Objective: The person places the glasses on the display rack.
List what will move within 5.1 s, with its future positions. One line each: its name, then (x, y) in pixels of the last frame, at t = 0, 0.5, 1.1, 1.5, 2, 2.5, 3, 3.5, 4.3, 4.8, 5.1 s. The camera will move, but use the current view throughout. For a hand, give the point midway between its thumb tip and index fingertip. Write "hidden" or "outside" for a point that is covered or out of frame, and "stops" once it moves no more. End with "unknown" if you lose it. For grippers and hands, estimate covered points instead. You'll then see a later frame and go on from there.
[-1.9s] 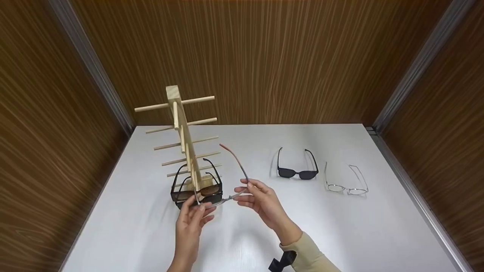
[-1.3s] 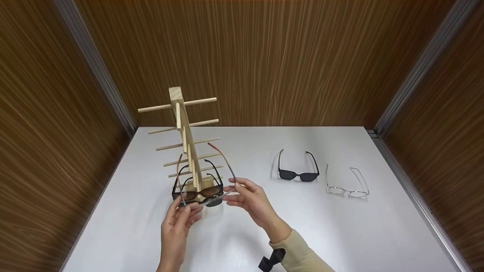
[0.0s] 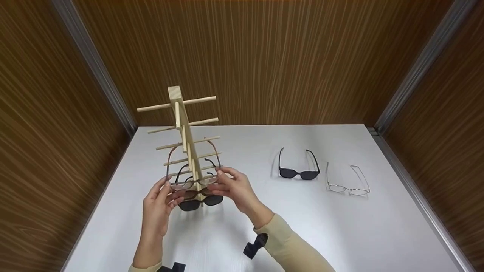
left hand: (175, 177) (175, 179) (173, 182) (172, 183) (174, 183) (165, 185) (165, 194) (182, 200) (208, 205) (224, 208) (233, 206)
right hand: (220, 169) (220, 170) (224, 170) (226, 170) (225, 169) (229, 168) (241, 173) (248, 181) (265, 191) (276, 195) (283, 200)

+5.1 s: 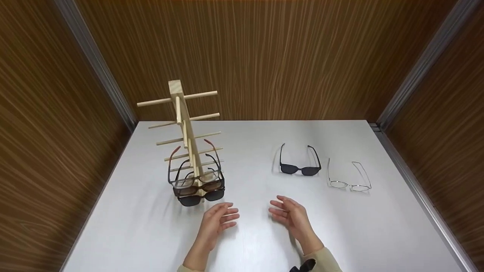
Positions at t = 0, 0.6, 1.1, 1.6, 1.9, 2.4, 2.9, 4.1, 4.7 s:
left hand: (234, 202) (250, 197) (264, 188) (271, 181) (275, 177) (275, 170) (275, 165) (280, 164) (280, 167)
right hand: (285, 196) (306, 195) (318, 189) (325, 181) (329, 177) (328, 171) (330, 168) (320, 167) (317, 170)

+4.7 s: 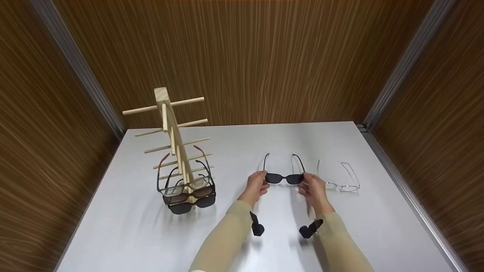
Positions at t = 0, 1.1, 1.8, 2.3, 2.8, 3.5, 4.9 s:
black sunglasses: (284, 178) (277, 177) (273, 181) (270, 185) (267, 187) (263, 190) (227, 194)
left hand: (271, 171) (262, 169) (257, 172) (253, 176) (250, 179) (243, 182) (201, 190)
right hand: (307, 172) (302, 171) (299, 175) (296, 178) (294, 178) (291, 178) (256, 176)

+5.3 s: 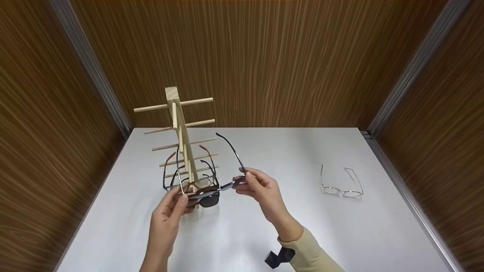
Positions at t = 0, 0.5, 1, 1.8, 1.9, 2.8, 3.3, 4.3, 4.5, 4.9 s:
black sunglasses: (217, 190) (203, 184) (193, 175) (187, 166) stops
left hand: (191, 187) (176, 179) (166, 169) (161, 161) (162, 161) (162, 166) (160, 174) (193, 199) (201, 201) (213, 203)
right hand: (247, 171) (233, 165) (224, 159) (217, 152) (217, 152) (221, 154) (232, 161) (244, 184) (247, 187) (255, 190)

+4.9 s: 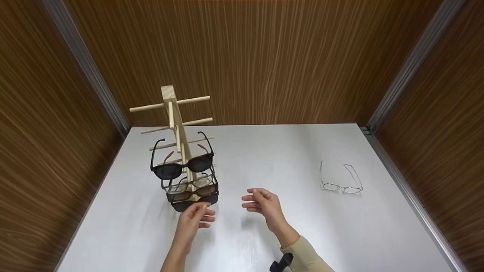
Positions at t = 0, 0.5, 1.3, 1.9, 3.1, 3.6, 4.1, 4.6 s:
left hand: (213, 202) (228, 202) (253, 204) (269, 206) (299, 207) (315, 197) (320, 189) (321, 184)
right hand: (254, 188) (267, 191) (291, 199) (311, 204) (353, 204) (364, 202) (369, 199) (371, 192)

